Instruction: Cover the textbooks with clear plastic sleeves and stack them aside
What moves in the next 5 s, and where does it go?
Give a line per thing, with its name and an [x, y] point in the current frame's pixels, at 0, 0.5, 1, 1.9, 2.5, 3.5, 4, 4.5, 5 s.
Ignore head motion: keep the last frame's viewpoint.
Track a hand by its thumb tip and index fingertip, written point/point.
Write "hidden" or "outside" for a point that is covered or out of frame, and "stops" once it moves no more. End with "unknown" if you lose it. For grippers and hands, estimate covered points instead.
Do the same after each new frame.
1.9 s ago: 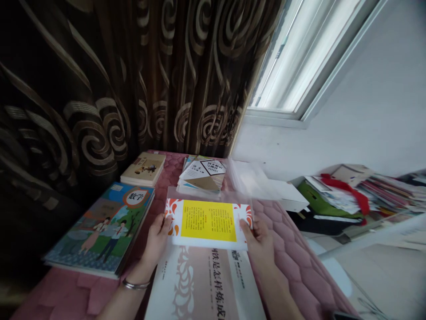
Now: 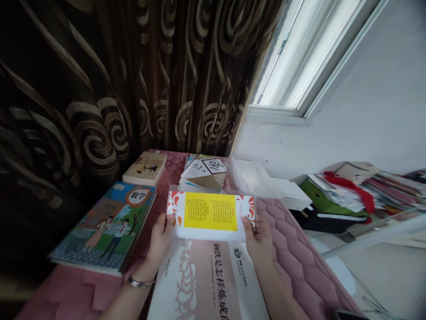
left hand: [175, 216]/[174, 222] [174, 216]/[174, 222] [173, 215]/[175, 220] [173, 215]/[175, 216] [174, 215]/[175, 220] [176, 213]/[178, 216] [180, 215]/[172, 210] [198, 252]/[201, 238] outside/[221, 301]

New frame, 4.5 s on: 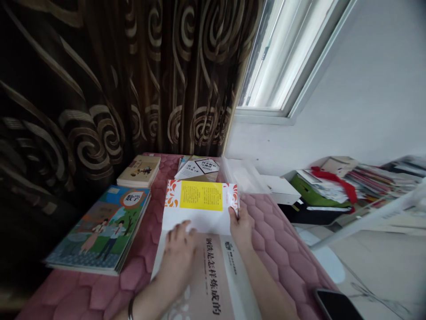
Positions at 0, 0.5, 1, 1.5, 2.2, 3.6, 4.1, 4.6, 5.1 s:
yellow book with orange-and-white patterned borders: [202, 244] [200, 246] [201, 247] [198, 253] [201, 256] [198, 254] stops
clear plastic book sleeve: [202, 193] [201, 193] [202, 193] [199, 203] [199, 208] stops
left hand: [191, 248]/[193, 235] [211, 312]/[214, 293] [213, 318]/[225, 301] unknown
right hand: [230, 208]/[231, 210] [231, 208]/[231, 210] [232, 208]/[232, 211] [227, 215]/[226, 216] [227, 219]/[227, 217] [209, 233]/[208, 221] [180, 212]/[184, 202] [210, 211]/[217, 203] [210, 212]/[217, 203]

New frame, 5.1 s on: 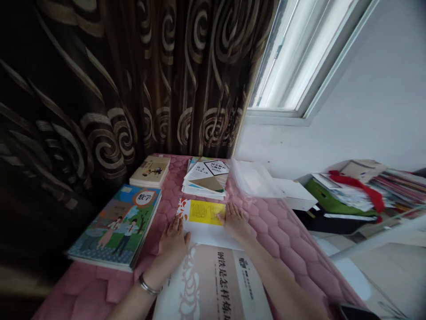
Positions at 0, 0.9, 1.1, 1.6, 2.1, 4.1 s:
left hand: [187, 232]/[181, 218] [186, 235]/[182, 222] [187, 234]/[182, 225] [187, 234]/[182, 223] [186, 233]/[182, 222] [250, 245]/[236, 226]
right hand: [220, 214]/[228, 205] [179, 197]/[187, 199] [177, 205]/[184, 207] [178, 201]/[187, 203] [204, 226]/[198, 218] [235, 211]/[241, 214]

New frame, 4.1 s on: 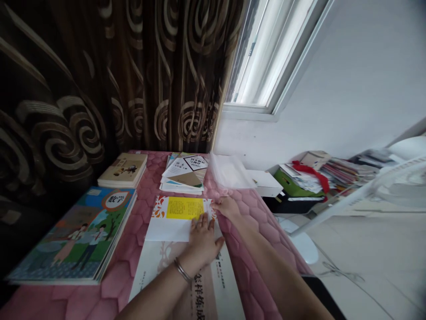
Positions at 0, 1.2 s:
left hand: [224, 237]/[212, 219] [178, 214]/[179, 202]
right hand: [212, 205]/[218, 207] [183, 209]/[183, 201]

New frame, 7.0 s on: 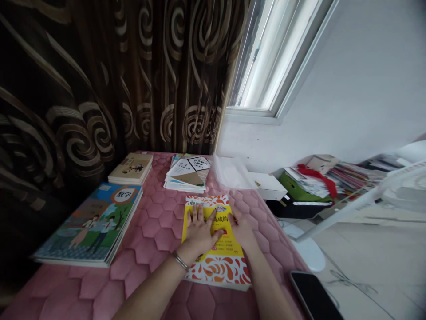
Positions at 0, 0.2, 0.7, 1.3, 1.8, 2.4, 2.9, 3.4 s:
yellow book with orange-and-white patterned borders: [213, 239] [212, 239] [208, 239] [189, 234] [191, 236] [188, 234] stops
clear plastic book sleeve: [213, 236] [212, 237] [208, 236] [189, 232] [191, 234] [188, 232] stops
left hand: [223, 231]/[215, 209] [212, 225]/[209, 210] [187, 210]/[187, 203] [207, 223]/[208, 210] [183, 207]/[180, 196] [210, 275]/[209, 245] [222, 293]/[225, 259] [222, 292]/[227, 269]
right hand: [229, 215]/[224, 207] [231, 219]/[227, 211] [229, 222]/[224, 210] [214, 221]/[210, 208] [213, 220]/[210, 209] [213, 219]/[210, 208] [195, 223]/[193, 209] [167, 249]/[161, 226]

